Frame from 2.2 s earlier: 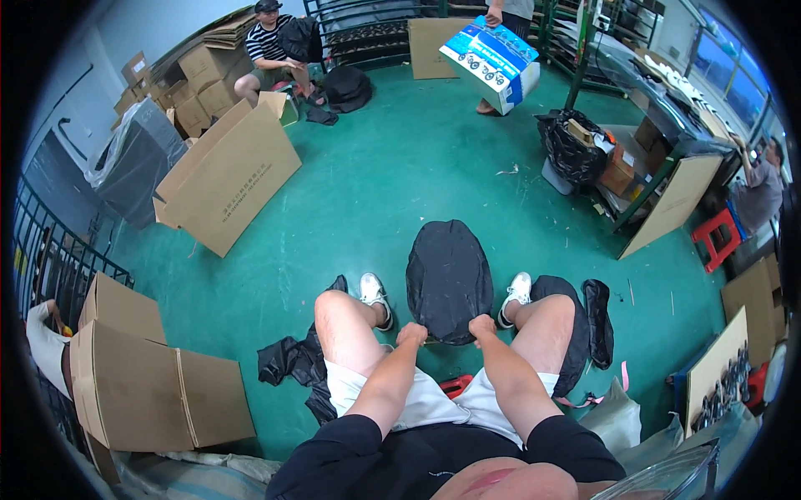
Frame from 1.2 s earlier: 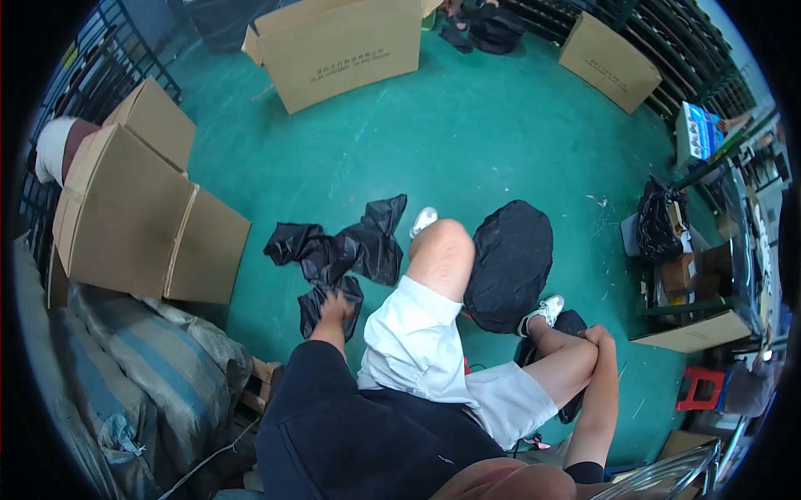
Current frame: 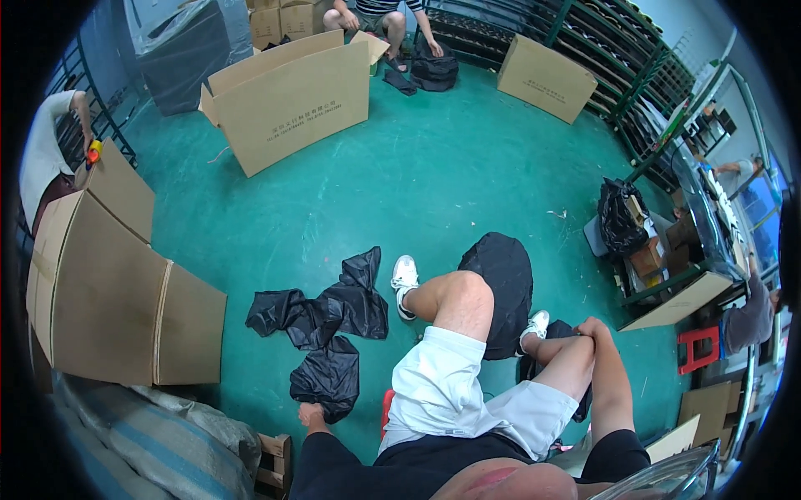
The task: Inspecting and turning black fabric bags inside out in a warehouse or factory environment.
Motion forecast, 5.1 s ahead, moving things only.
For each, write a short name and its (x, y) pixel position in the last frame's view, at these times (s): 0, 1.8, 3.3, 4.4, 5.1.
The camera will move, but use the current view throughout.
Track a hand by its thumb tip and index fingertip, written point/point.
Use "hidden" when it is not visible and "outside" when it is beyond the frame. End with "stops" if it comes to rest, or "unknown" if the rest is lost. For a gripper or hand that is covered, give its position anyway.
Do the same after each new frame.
black fabric bag: (327, 377) (573, 210) (581, 208) (572, 215) (567, 230)
left hand: (315, 409)/(311, 405) (537, 212)/(533, 202) (535, 203)/(545, 214) (529, 218)/(535, 215) (525, 221)/(529, 223)
right hand: (572, 330)/(584, 327) (540, 234)/(536, 227) (536, 238)/(561, 217) (552, 238)/(557, 220) (541, 241)/(537, 235)

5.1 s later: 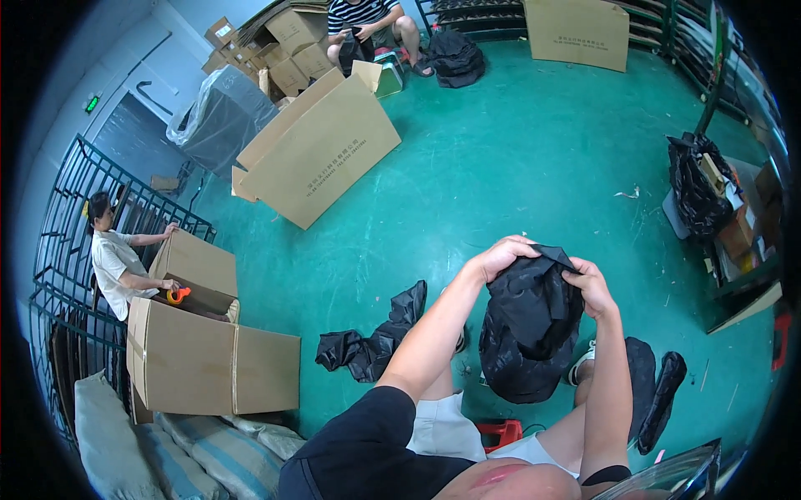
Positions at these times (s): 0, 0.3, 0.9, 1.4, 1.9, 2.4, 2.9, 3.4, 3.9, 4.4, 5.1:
black fabric bag: (536, 300) (542, 299) (539, 303) (545, 284) (554, 259) (546, 286) (555, 289) (563, 280) (569, 266) (568, 259) (559, 259)
left hand: (536, 253)/(543, 254) (552, 264)/(560, 250) (538, 248)/(547, 266) (523, 222)/(542, 230) (500, 220)/(516, 212) (521, 245)/(540, 233) (529, 240)/(540, 244) (514, 224)/(528, 226) (514, 236)/(532, 217) (487, 211)/(534, 222) (506, 216)/(530, 218)
right hand: (565, 273)/(557, 267) (573, 266)/(564, 263) (578, 284)/(564, 282) (587, 282)/(584, 272) (621, 260)/(605, 249) (610, 298)/(578, 275) (610, 272)/(588, 263) (617, 283)/(597, 260) (643, 251)/(616, 239) (648, 254)/(614, 237) (641, 247)/(605, 237)

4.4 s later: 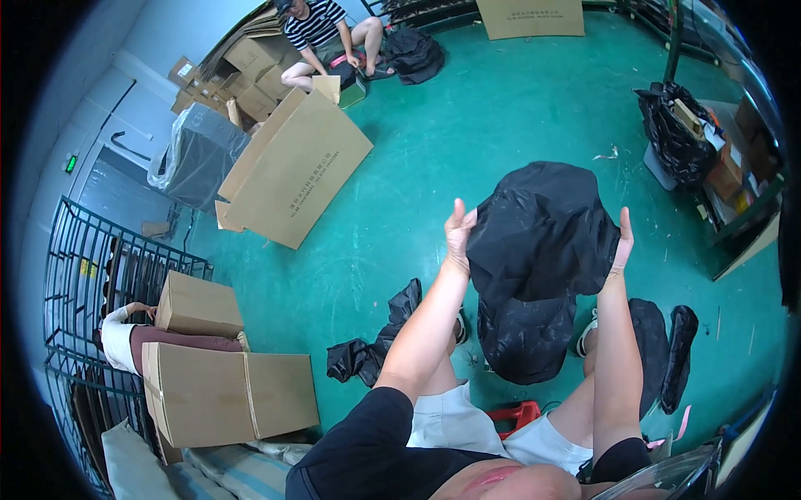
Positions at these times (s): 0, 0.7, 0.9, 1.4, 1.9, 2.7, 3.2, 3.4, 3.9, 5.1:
left hand: (452, 199)/(502, 201) (473, 200)/(498, 197) (478, 205)/(498, 200) (487, 201)/(505, 193) (477, 198)/(513, 201) (469, 214)/(495, 201) (487, 214)/(508, 208) (490, 213)/(507, 205) (475, 203)/(494, 197) (475, 215)/(506, 212)
right hand: (627, 211)/(588, 201) (618, 205)/(578, 202) (619, 210)/(580, 205) (608, 210)/(585, 201) (621, 208)/(596, 200) (599, 207)/(572, 206) (585, 210)/(571, 206) (594, 204)/(580, 206) (604, 206)/(585, 204) (629, 235)/(593, 231)

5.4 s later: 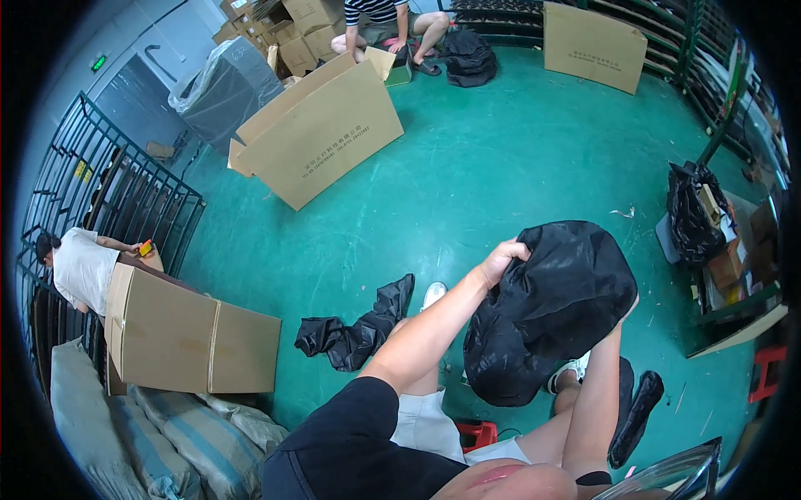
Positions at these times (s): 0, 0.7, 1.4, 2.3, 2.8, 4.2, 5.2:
black fabric bag: (567, 285) (555, 291) (538, 261) (545, 249) (545, 260) (557, 281) (545, 290)
left hand: (523, 256)/(545, 247) (515, 235)/(535, 241) (476, 209)/(499, 206) (500, 209)/(521, 206) (501, 226)/(528, 224) (536, 253)/(551, 246) (507, 231)/(518, 230)
right hand: (637, 269)/(605, 253) (619, 276)/(596, 267) (627, 274)/(592, 247) (603, 258)/(599, 249) (616, 261)/(604, 257) (608, 283)/(597, 258) (609, 324)/(590, 288)

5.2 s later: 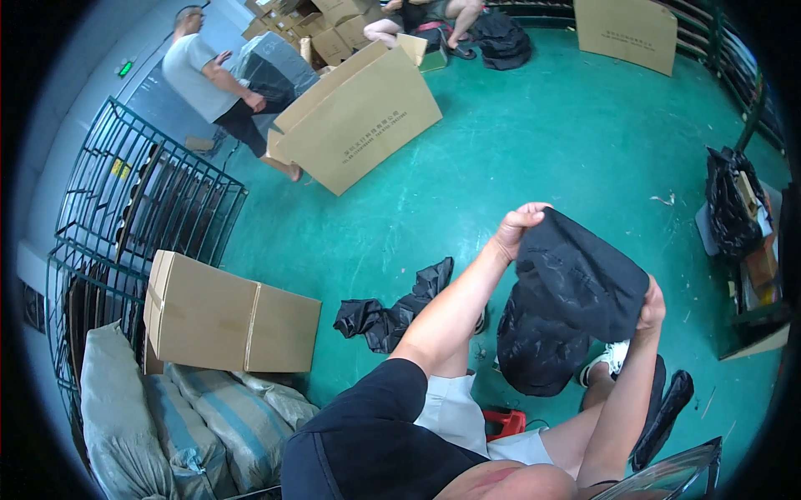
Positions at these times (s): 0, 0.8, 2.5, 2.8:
black fabric bag: (579, 275) (601, 241) (559, 226) (581, 236)
left hand: (543, 212)/(553, 211) (524, 182)/(563, 180) (530, 199)/(541, 195) (537, 200)/(553, 198)
right hand: (643, 315)/(626, 276) (675, 273)/(649, 243) (605, 238)/(602, 236) (622, 244)/(618, 244)

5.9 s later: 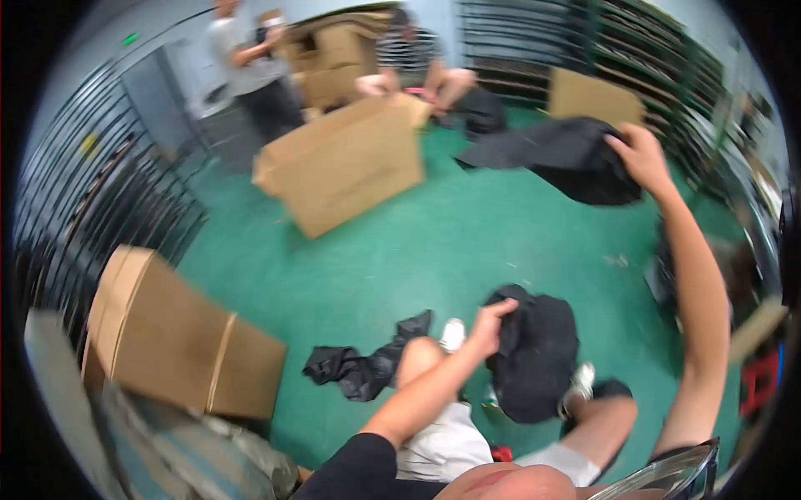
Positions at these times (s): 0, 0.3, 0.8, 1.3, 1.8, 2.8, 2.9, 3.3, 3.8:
black fabric bag: (528, 337) (531, 331) (534, 332) (539, 338) (530, 335) (544, 331) (549, 331) (559, 309) (568, 303)
black fabric bag: (569, 156) (548, 213) (524, 152) (416, 160) (301, 169) (244, 114) stops
left hand: (513, 302)/(518, 301) (526, 306)/(531, 302) (537, 308)/(542, 303) (552, 305)/(553, 303) (551, 300)/(553, 296) (550, 308)/(553, 301) (557, 307)/(560, 300) (577, 281)/(578, 277) (571, 267)/(580, 267)
right hand: (609, 138)/(617, 141) (586, 147)/(598, 147) (538, 97)/(535, 94) (453, 88)/(458, 79) (336, 72)/(346, 65) (563, 275)/(564, 276) (577, 294)/(575, 295) (590, 299)/(578, 301) (598, 296)/(588, 292)

